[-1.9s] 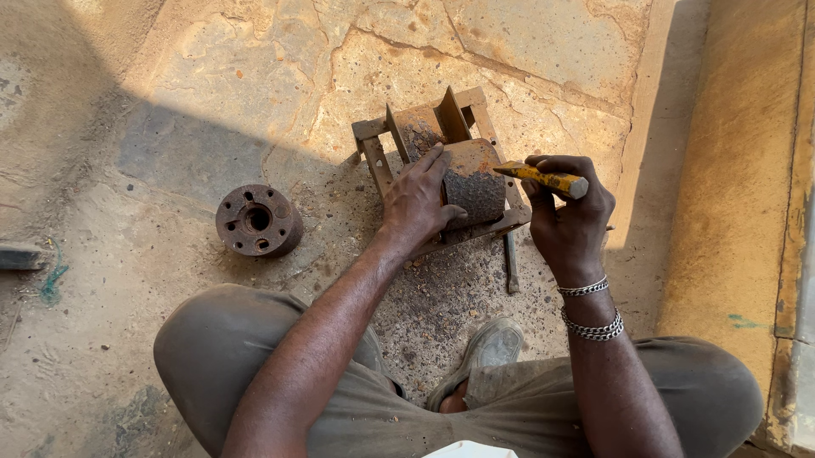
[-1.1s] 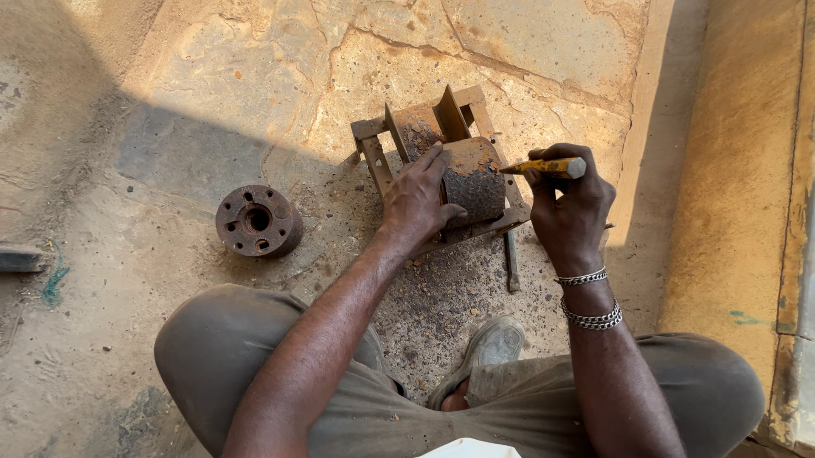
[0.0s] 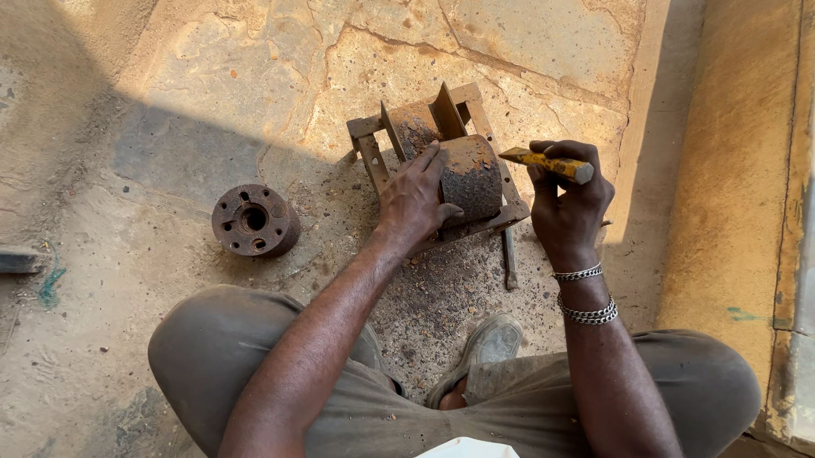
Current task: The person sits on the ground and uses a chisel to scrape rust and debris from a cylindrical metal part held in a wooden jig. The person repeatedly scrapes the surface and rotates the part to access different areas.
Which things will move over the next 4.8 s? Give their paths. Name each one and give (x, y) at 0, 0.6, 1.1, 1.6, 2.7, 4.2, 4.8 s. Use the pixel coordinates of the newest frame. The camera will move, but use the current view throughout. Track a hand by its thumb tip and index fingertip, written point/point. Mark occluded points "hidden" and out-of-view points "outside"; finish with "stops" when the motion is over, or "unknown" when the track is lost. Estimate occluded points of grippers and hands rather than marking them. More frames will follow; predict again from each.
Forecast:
yellow chisel: (548, 163) (546, 176) (541, 174) (525, 164) (503, 171) (501, 166) (493, 166)
right hand: (525, 160)/(544, 148) (525, 167)/(543, 160) (523, 167)/(538, 157) (505, 165)/(522, 152) (479, 173)/(496, 161) (492, 169)/(529, 138) (496, 163)/(520, 148)

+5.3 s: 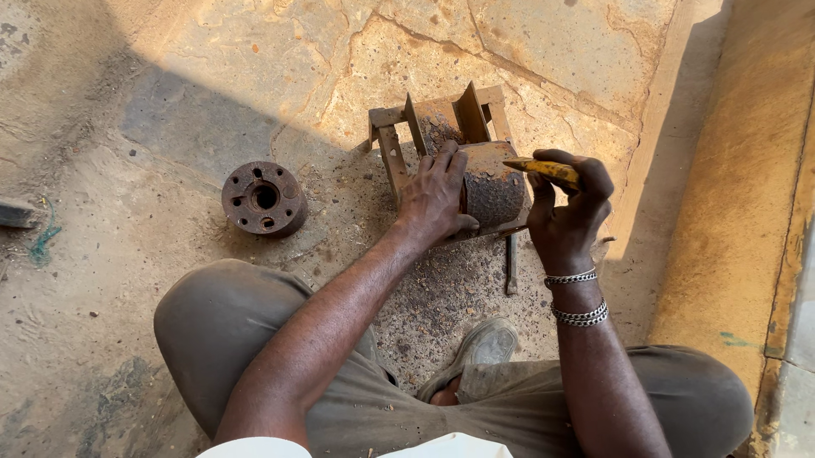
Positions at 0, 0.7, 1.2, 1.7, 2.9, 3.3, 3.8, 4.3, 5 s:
yellow chisel: (542, 169) (548, 165) (545, 172) (540, 172) (558, 160) (553, 162) (562, 164) (561, 163) (519, 174)
right hand: (535, 166)/(574, 160) (537, 163)/(571, 150) (533, 172)/(566, 147) (539, 170)/(572, 154) (541, 156)/(580, 140) (549, 157)/(587, 146) (553, 157)/(594, 150) (550, 154)/(589, 141) (510, 172)/(539, 149)

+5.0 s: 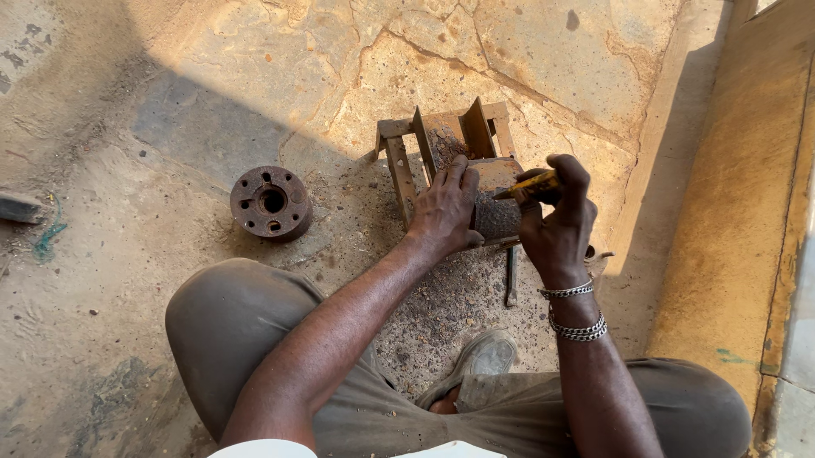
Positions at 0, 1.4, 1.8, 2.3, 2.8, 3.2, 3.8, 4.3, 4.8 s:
right hand: (519, 184)/(550, 163) (513, 184)/(551, 168) (514, 187)/(544, 169) (531, 182)/(571, 176) (524, 192)/(562, 182) (530, 186)/(545, 169) (523, 180)/(550, 164) (522, 188)/(547, 172) (529, 189)/(554, 172)

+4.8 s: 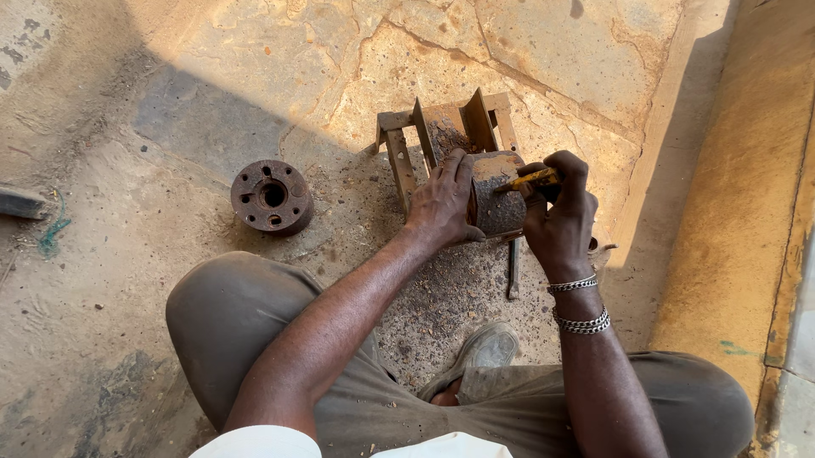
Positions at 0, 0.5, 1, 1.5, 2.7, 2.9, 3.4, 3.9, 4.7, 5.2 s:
yellow chisel: (527, 181) (531, 178) (578, 162) (569, 166) (561, 173) (554, 172) (562, 173) (588, 164) (582, 166) (581, 168)
right hand: (530, 181)/(554, 162) (537, 177)/(558, 160) (569, 157)/(601, 155) (559, 165)/(589, 148) (552, 166)/(593, 145) (551, 168)/(588, 148) (561, 165)/(598, 154) (576, 153)/(619, 153) (569, 158)/(609, 157) (563, 163)/(606, 148)

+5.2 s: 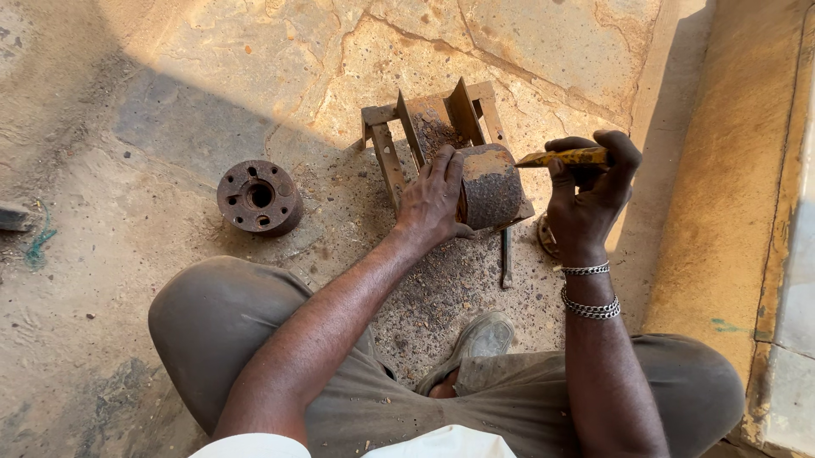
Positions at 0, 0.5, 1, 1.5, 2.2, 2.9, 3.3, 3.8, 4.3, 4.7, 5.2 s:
yellow chisel: (564, 158) (553, 161) (535, 162) (529, 160) (535, 160) (507, 171) (496, 171) (506, 172) (515, 171) (509, 174) (511, 178)
right hand: (547, 153)/(588, 136) (543, 158)/(576, 139) (528, 163)/(560, 136) (530, 156)/(561, 138) (525, 152)/(563, 142) (495, 166)/(524, 147) (493, 167)/(521, 152) (500, 169)/(532, 157) (505, 167)/(538, 154) (504, 174)/(529, 148) (510, 179)/(534, 157)

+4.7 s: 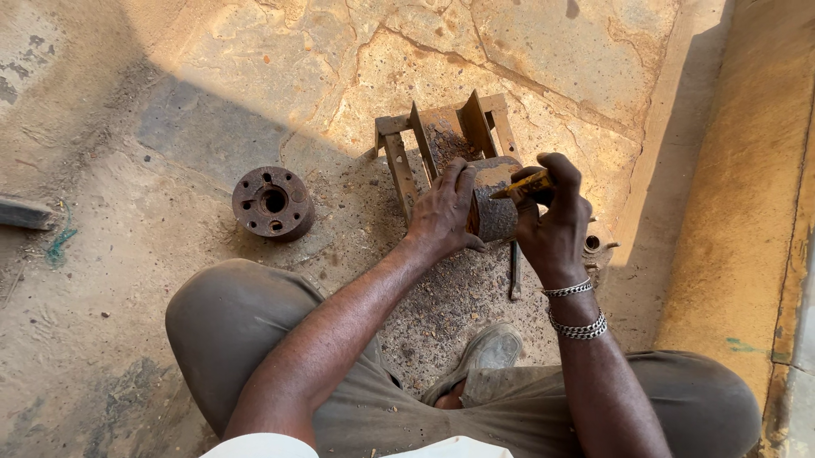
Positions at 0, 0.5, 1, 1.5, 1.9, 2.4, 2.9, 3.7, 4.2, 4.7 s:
yellow chisel: (522, 186) (524, 190) (527, 180) (528, 181) (546, 169) (551, 175) (555, 171) (556, 175) (568, 179) (575, 172)
right hand: (516, 186)/(543, 161) (523, 190)/(547, 169) (524, 181)/(553, 162) (527, 182)/(554, 159) (536, 169)/(569, 144) (550, 176)/(576, 148) (554, 173)/(583, 155) (556, 175)/(588, 152) (562, 173)/(598, 160) (568, 165)/(606, 155)

